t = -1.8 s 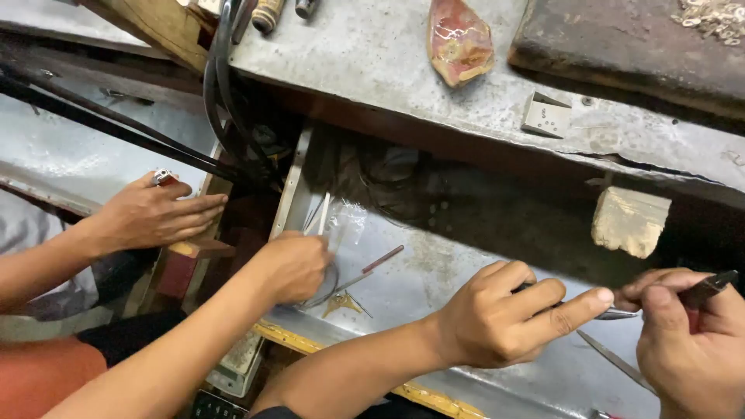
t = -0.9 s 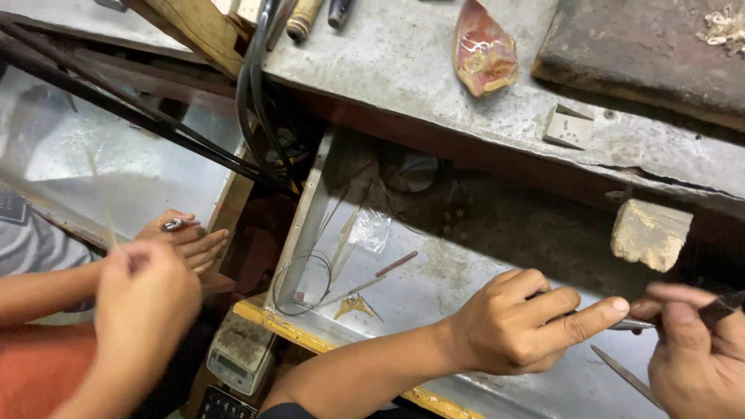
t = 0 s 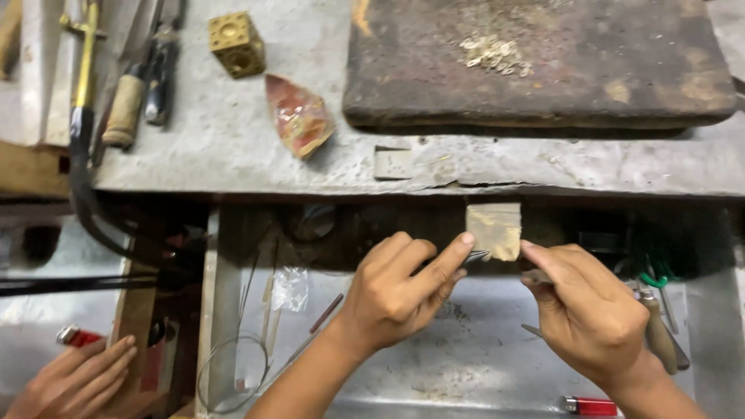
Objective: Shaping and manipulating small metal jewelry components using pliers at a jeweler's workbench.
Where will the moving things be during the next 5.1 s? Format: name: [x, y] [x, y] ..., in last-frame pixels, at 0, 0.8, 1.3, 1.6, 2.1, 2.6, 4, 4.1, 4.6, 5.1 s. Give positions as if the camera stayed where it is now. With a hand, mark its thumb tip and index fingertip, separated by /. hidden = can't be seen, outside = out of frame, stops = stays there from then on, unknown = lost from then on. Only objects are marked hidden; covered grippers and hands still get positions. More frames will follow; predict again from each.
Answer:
red-handled pointed pliers: [436, 263] [443, 251] [444, 250] [443, 250] [444, 248] [438, 258] [484, 316] [485, 316] [492, 325] [494, 328]
red-handled flat-nose pliers: [547, 277] [538, 260] [532, 260] [532, 258] [531, 259] [585, 266] [582, 285] [585, 284] [552, 299] [551, 303]
left hand: [460, 271]/[470, 237] [454, 258]/[473, 234] [452, 254]/[476, 234] [451, 254]/[474, 234] [447, 244]/[475, 232] [455, 262]/[475, 227] [471, 319]/[518, 287] [472, 321]/[517, 287] [484, 332]/[530, 296] [488, 340]/[535, 305]
right hand: [535, 265]/[525, 248] [566, 240]/[527, 218] [570, 236]/[521, 221] [560, 229]/[520, 222] [570, 242]/[522, 222] [545, 249]/[545, 234] [532, 304]/[535, 298] [535, 303]/[536, 295] [545, 273]/[527, 263] [534, 285]/[523, 276]

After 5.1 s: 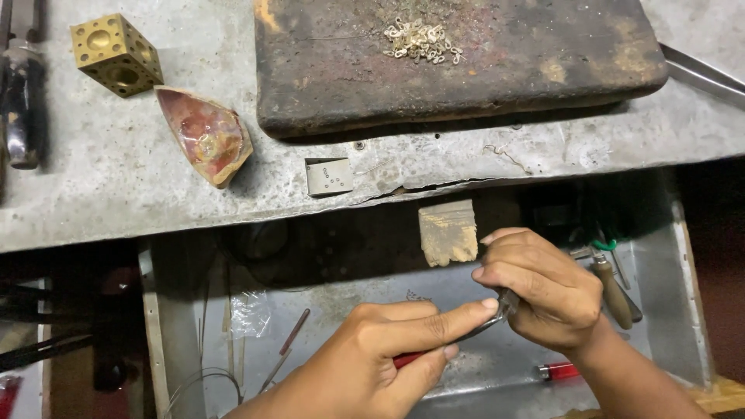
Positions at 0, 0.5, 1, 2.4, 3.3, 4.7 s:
red-handled pointed pliers: [456, 339] [459, 346] [459, 349] [177, 332] [239, 299] [393, 253]
red-handled flat-nose pliers: [510, 298] [512, 305] [513, 309] [375, 163] [419, 291] [508, 253]
left hand: [452, 351]/[494, 309] [449, 355]/[497, 317] [447, 353]/[498, 322] [224, 314]/[150, 261] [278, 286]/[223, 233] [395, 268]/[429, 238]
right hand: [492, 281]/[480, 273] [489, 296]/[479, 281] [493, 290]/[484, 286] [335, 161]/[352, 160] [418, 290]/[419, 288] [467, 241]/[467, 238]

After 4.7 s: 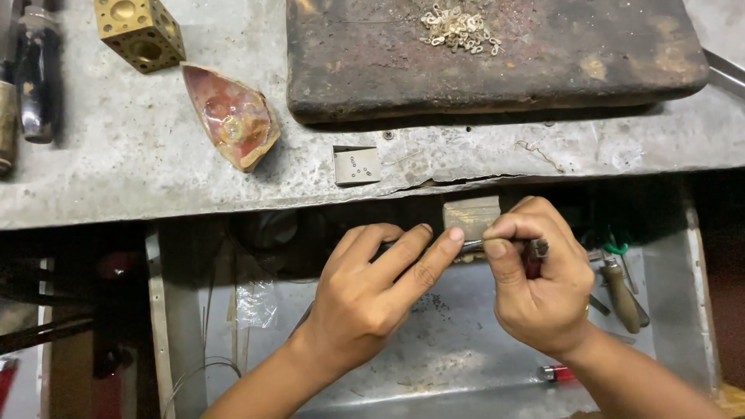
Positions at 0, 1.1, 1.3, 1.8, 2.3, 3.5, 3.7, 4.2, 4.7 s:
red-handled flat-nose pliers: [534, 253] [534, 256] [535, 254] [539, 251] [539, 249] [565, 249] [541, 248] [527, 238] [524, 241]
left hand: [421, 264]/[456, 234] [427, 258]/[457, 232] [426, 256]/[458, 231] [426, 258]/[458, 229] [432, 256]/[459, 232] [429, 249]/[459, 225] [429, 245]/[463, 222] stops
right hand: [493, 239]/[490, 236] [487, 242]/[486, 241] [488, 240]/[485, 240] [489, 241]/[487, 238] [493, 237]/[491, 237] [525, 243]/[534, 206] [556, 210]/[543, 193] [566, 208]/[518, 192] [569, 209]/[511, 198]

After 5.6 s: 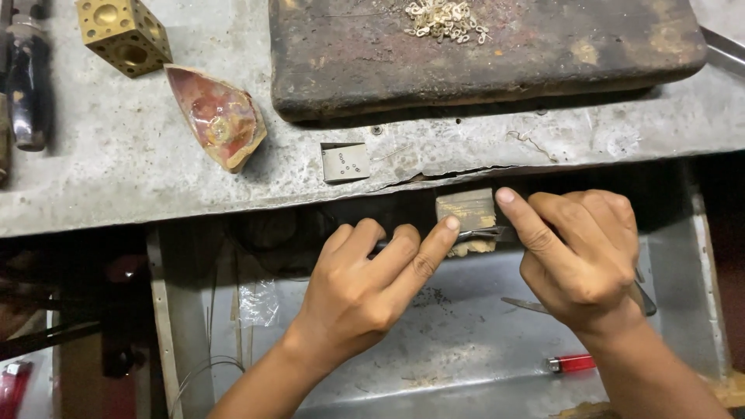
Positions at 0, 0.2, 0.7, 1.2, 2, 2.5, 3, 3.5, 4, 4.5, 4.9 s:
red-handled pointed pliers: [419, 243] [419, 243] [424, 260] [467, 322] [469, 325] [470, 334] [484, 352] [488, 356] [485, 362] [487, 361] [484, 337]
red-handled flat-nose pliers: [518, 234] [519, 237] [557, 248] [578, 288] [579, 282] [585, 276] [543, 302] [543, 307] [543, 314] [542, 315] [600, 317]
left hand: [420, 240]/[452, 217] [422, 243]/[452, 217] [415, 256]/[454, 225] [442, 323]/[499, 286] [449, 327]/[502, 285] [451, 330]/[507, 298] [476, 343]/[527, 317] [465, 343]/[532, 322] [455, 346]/[533, 330] [458, 349]/[534, 330] [455, 336]/[516, 303]
right hand: [558, 202]/[503, 191] [556, 211]/[510, 192] [531, 221]/[532, 198] [518, 303]/[521, 288] [519, 308]/[519, 297] [552, 282]/[531, 265] [519, 307]/[503, 270] [515, 299]/[503, 282] [514, 302]/[496, 293] [521, 290]/[500, 300] [537, 326]/[524, 298]

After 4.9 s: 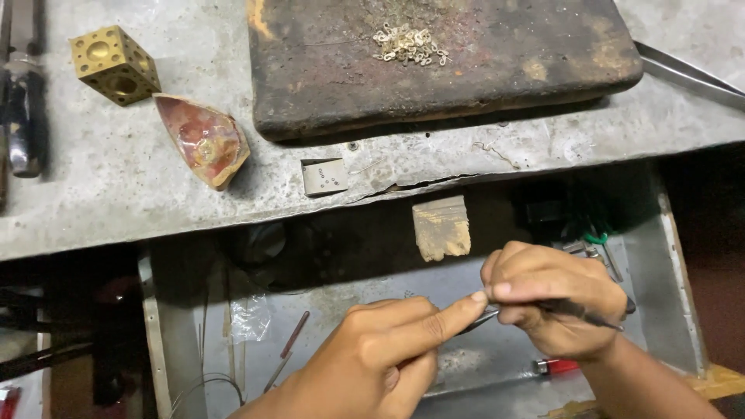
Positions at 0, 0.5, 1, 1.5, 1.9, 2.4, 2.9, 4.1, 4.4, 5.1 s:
red-handled pointed pliers: [456, 332] [419, 315] [418, 321] [354, 315] [364, 306] [362, 306] [364, 300] [387, 258] stops
red-handled flat-nose pliers: [559, 306] [487, 235] [384, 176] [466, 391] [462, 384] [444, 382] [455, 389] [452, 314] [450, 331] [499, 243]
left hand: [431, 334]/[483, 298] [398, 326]/[442, 283] [392, 338]/[444, 289] [416, 393]/[415, 328] [406, 351]/[418, 335] [406, 358]/[404, 353] [399, 343]/[407, 344] [382, 263]/[411, 219] [384, 263]/[415, 223] [385, 268]/[418, 235]
right hand: [504, 318]/[492, 294] [436, 230]/[442, 230] [386, 169]/[348, 163] [424, 373]/[392, 348] [424, 378]/[392, 348] [414, 363]/[388, 358] [417, 391]/[384, 364] [454, 317]/[447, 310] [444, 329]/[444, 320] [464, 238]/[459, 239]

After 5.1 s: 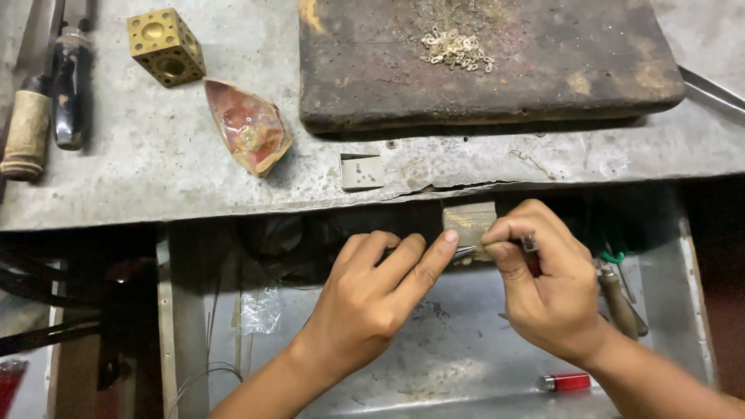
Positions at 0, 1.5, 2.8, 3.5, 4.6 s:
red-handled pointed pliers: [419, 254] [425, 253] [433, 262] stops
left hand: [415, 266]/[450, 235] [425, 261]/[452, 232] [445, 269]/[460, 239] [443, 261]/[460, 239] [431, 263]/[462, 235]
right hand: [496, 242]/[488, 244] [485, 246]/[482, 244] [554, 230]/[506, 224] [554, 231]/[506, 228] [564, 228]/[518, 213]

